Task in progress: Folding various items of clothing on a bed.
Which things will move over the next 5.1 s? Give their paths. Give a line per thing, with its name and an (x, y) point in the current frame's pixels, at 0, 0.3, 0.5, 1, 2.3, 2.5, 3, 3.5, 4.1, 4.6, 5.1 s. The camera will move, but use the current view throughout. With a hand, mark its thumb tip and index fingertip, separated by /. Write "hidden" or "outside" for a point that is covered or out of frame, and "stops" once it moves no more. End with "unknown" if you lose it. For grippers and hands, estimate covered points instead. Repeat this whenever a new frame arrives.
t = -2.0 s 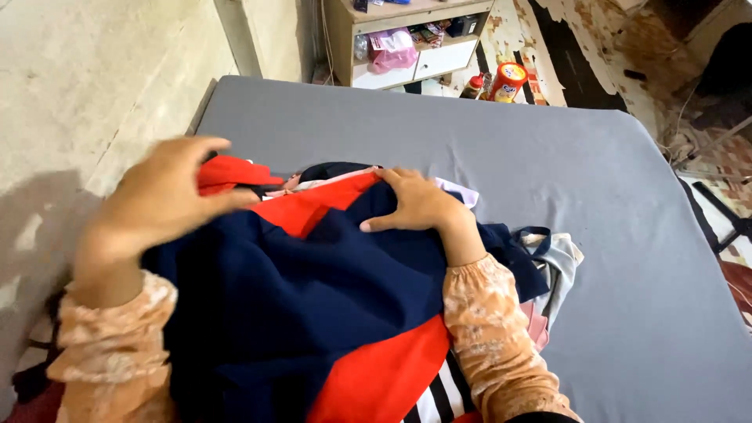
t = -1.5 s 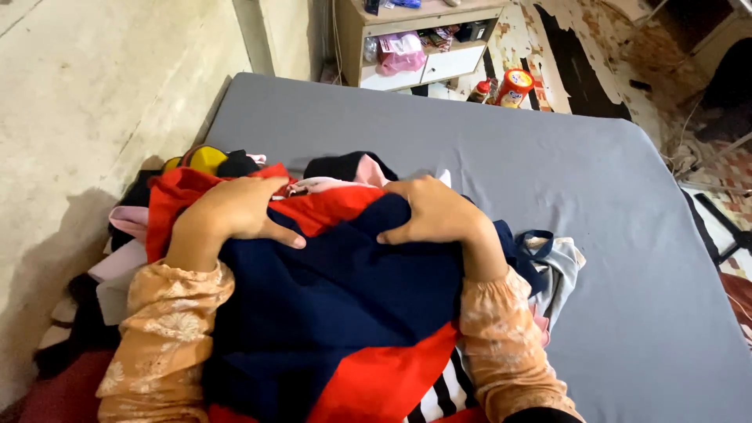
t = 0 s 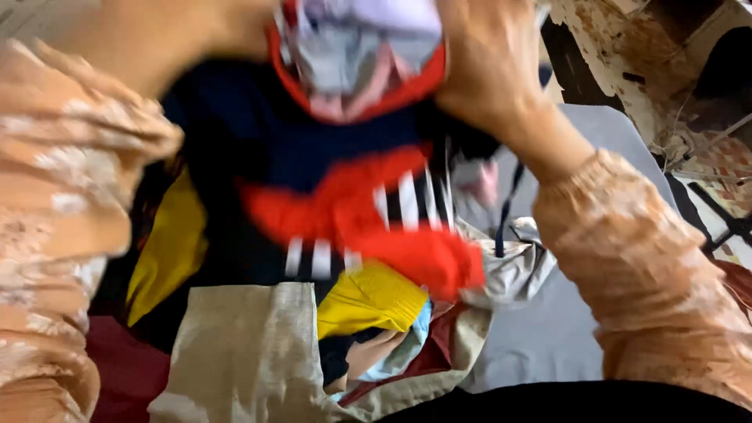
navy blue garment: (276, 135) (332, 192) (369, 230) (461, 324) (413, 235) (404, 220) (428, 191) (482, 125) stops
pile of mixed clothes: (329, 165) (316, 145) (302, 224) (301, 243) (197, 201) (239, 205) (238, 170) stops
lavender headscarf: (382, 14) (338, 37) (318, 182) (341, 223) (295, 159) (318, 168) (306, 168) (306, 168) (312, 158) (355, 149) (413, 196)
gray-green lace-trimmed garment: hidden hidden (383, 95) (353, 145) stops
left hand: (311, 95)/(329, 62) (246, 90)/(266, 62) (239, 293)/(283, 244) (206, 208)/(151, 143) (150, 94)/(74, 53) (196, 150)/(153, 140) (200, 143)/(167, 110) (277, 219)/(253, 181) (266, 182)/(223, 145) (343, 86)/(324, 75) (471, 268)/(471, 237)
right hand: (445, 68)/(444, 29) (428, 65)/(418, 27) (416, 286)/(376, 237) (426, 214)/(453, 172) (355, 77)/(362, 62) (364, 122)/(389, 112) (353, 251)/(353, 207) (381, 326)/(372, 281) (386, 325)/(377, 280) (425, 283)/(417, 241) (517, 227)/(504, 219)

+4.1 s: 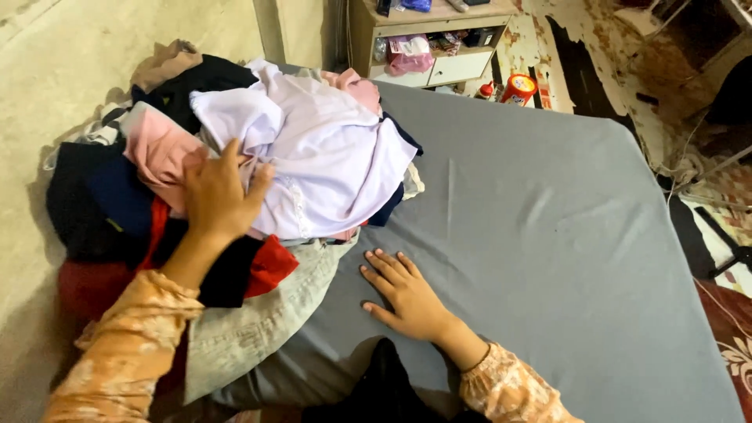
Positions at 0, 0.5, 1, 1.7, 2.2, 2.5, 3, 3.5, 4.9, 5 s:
lavender headscarf: (311, 153) (349, 147) (399, 193) (412, 193) (431, 246) (442, 256) (445, 264) (514, 259) (442, 261) (436, 255)
gray-green lace-trimmed garment: (324, 120) (324, 120) (324, 120) (324, 120) (324, 120) (324, 120) (324, 120) (327, 137) (320, 85) (320, 85)
left hand: (271, 171)/(238, 138) (341, 93)/(326, 83) (443, 255)/(445, 228) (438, 232)/(439, 233) (407, 340)/(411, 341) (292, 250)/(322, 260) (403, 210)/(389, 190) (415, 280)/(424, 268) (300, 135)/(312, 123) (312, 130)/(315, 126)
right hand: (367, 307)/(362, 267) (402, 268)/(401, 233) (493, 227)/(485, 221) (472, 246)/(485, 203) (460, 261)/(461, 236) (585, 229)/(591, 218) (627, 293)/(619, 274) outside/(706, 262) (696, 201)/(674, 201) (657, 201)/(643, 202)

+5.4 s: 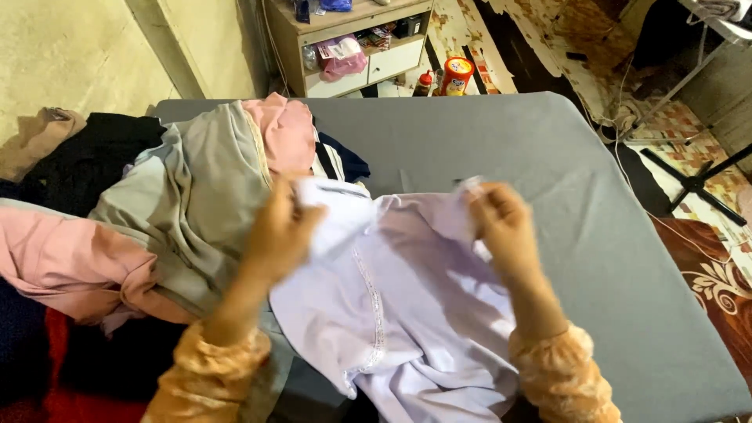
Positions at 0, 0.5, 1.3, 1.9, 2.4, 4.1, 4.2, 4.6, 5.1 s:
lavender headscarf: (394, 294) (397, 323) (393, 332) (357, 284) (355, 281) (502, 299) (499, 300) (506, 296) (506, 296)
left hand: (324, 206)/(310, 181) (388, 246)/(387, 212) (387, 280)/(383, 251) (193, 160)/(189, 145) (122, 154)/(110, 135) (319, 394)/(335, 368) outside/(353, 378) (371, 239)/(360, 222) (359, 234)/(349, 224)
right hand: (474, 198)/(467, 198) (400, 250)/(398, 240) (388, 283)/(406, 244) (489, 295)/(479, 290) (516, 336)/(511, 326) unknown

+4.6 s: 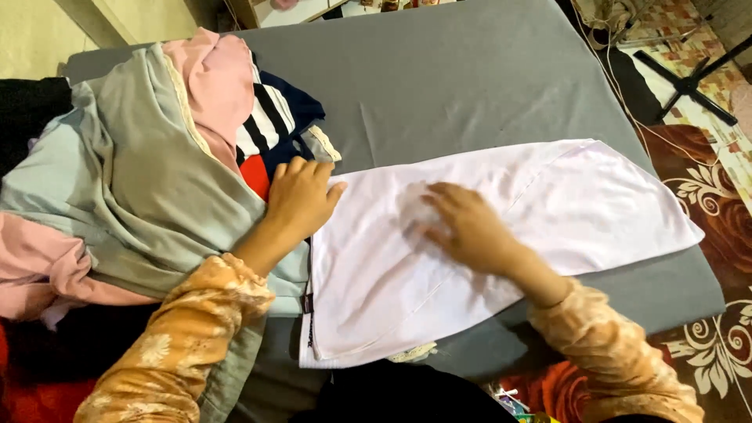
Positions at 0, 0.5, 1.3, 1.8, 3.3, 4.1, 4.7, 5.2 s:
lavender headscarf: (488, 229) (488, 229) (488, 229) (463, 240) (414, 248) (415, 254) (416, 247) (416, 247)
left hand: (342, 183)/(328, 165) (328, 179)/(316, 169) (371, 345)/(378, 284) (369, 297)/(379, 261) (339, 275)/(345, 260) (356, 256)/(339, 250) (373, 275)/(368, 241) (388, 332)/(390, 259)
right hand: (421, 232)/(424, 197) (407, 246)/(405, 200) (594, 250)/(615, 246) (585, 217)/(593, 168) (520, 294)/(521, 283) (468, 161)/(469, 149) (479, 173)/(483, 161) (446, 205)/(459, 155)

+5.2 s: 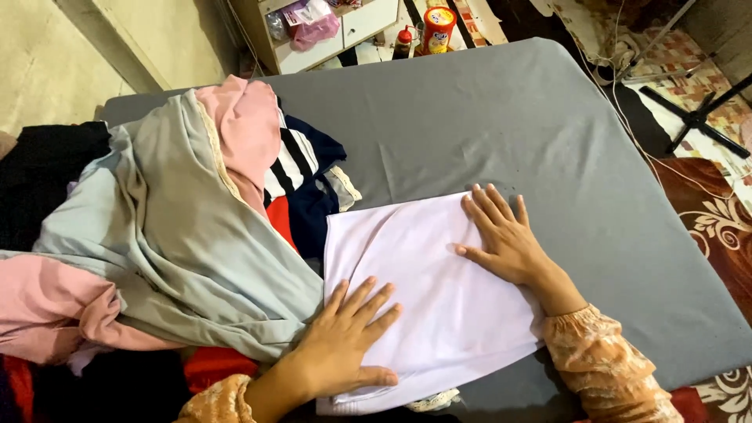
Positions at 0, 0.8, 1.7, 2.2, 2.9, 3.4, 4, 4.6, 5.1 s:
lavender headscarf: (425, 296) (425, 296) (440, 305) (429, 273) (416, 274) (416, 274) (465, 255) (401, 285) (428, 272)
left hand: (397, 382)/(399, 304) (407, 422)/(409, 331) (344, 411)/(370, 374) (337, 240)/(344, 229) (408, 299)/(399, 249) (415, 337)/(383, 257) (361, 299)/(366, 277) (329, 255)/(320, 226) (385, 238)/(385, 211)
right hand: (455, 247)/(467, 197) (534, 312)/(533, 278) (597, 313)/(595, 298) (546, 224)/(549, 237) (466, 280)/(474, 240) (470, 325)/(442, 273) (573, 225)/(575, 216) (399, 295)/(398, 249) (447, 248)/(411, 232)

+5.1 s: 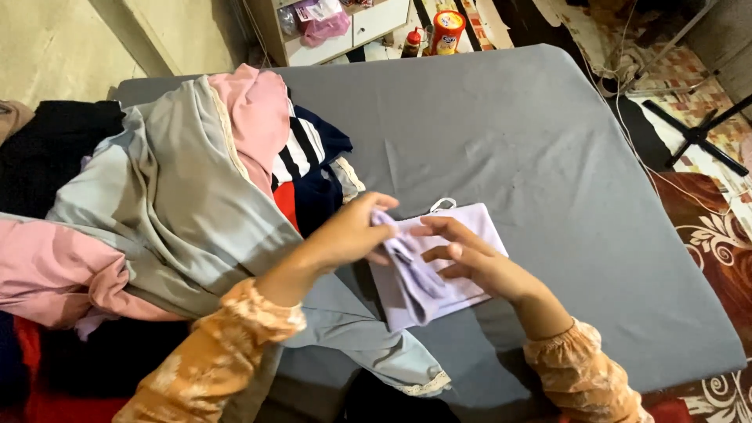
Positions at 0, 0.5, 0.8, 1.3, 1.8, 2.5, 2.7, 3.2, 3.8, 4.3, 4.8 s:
lavender headscarf: (435, 264) (461, 263) (464, 264) (471, 263) (474, 266) (474, 275) (470, 276) (430, 194) (428, 91) (422, 111) (426, 108)
left hand: (393, 230)/(393, 204) (431, 228)/(425, 194) (436, 242)/(426, 225) (435, 232)/(418, 224) (449, 263)/(452, 220) (433, 249)/(425, 237) (438, 253)/(441, 249) (385, 192)/(398, 186) (396, 113)/(389, 105) (395, 132)/(385, 133) (406, 128)/(390, 134)
right hand: (455, 239)/(420, 224) (476, 248)/(473, 237) (473, 253)/(474, 231) (487, 244)/(496, 225) (447, 265)/(451, 222) (443, 262)/(449, 224) (449, 261)/(452, 231) (522, 230)/(476, 267) (458, 92)/(452, 82) (449, 122)/(453, 114) (452, 123)/(465, 109)

